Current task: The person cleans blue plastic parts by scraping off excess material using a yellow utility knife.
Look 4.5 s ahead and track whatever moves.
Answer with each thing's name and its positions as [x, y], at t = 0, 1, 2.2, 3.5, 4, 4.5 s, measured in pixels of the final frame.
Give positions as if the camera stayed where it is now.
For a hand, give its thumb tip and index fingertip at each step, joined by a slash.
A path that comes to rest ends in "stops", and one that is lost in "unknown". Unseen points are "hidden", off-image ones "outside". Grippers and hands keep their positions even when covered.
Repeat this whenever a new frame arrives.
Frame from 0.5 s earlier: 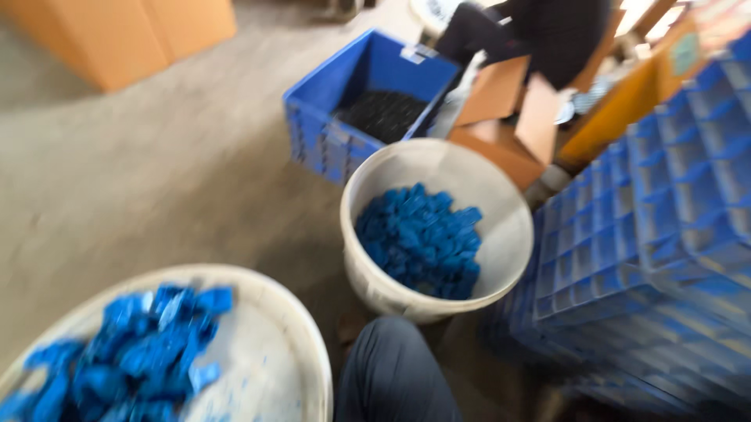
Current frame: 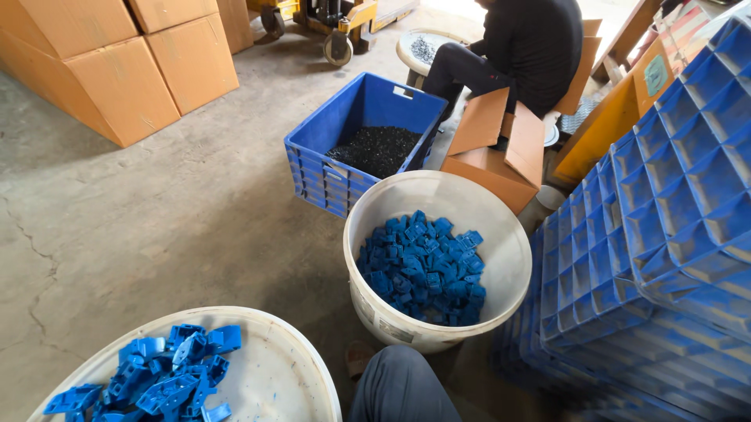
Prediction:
yellow utility knife: hidden outside outside [262, 412] [246, 410] outside
left hand: [203, 401]/[203, 397] outside outside outside outside outside
right hand: [303, 419]/[268, 403] outside outside outside outside outside

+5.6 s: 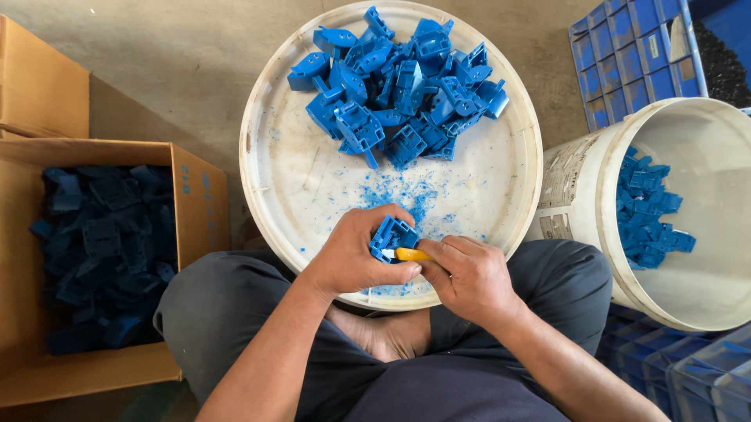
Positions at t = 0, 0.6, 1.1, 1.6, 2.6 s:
blue plastic housing part: [393, 240] [390, 236] [386, 225] [391, 234] [391, 239]
yellow utility knife: [414, 254] [412, 243] [424, 235] [422, 245] [418, 248]
left hand: [416, 276]/[412, 239] [423, 261]/[408, 228] [422, 247]/[402, 211] [419, 264]/[410, 220] [414, 268]/[409, 228]
right hand: [420, 264]/[420, 245] [421, 255]/[419, 235] [431, 243]/[423, 240] [430, 253]/[426, 238] [423, 257]/[421, 241]

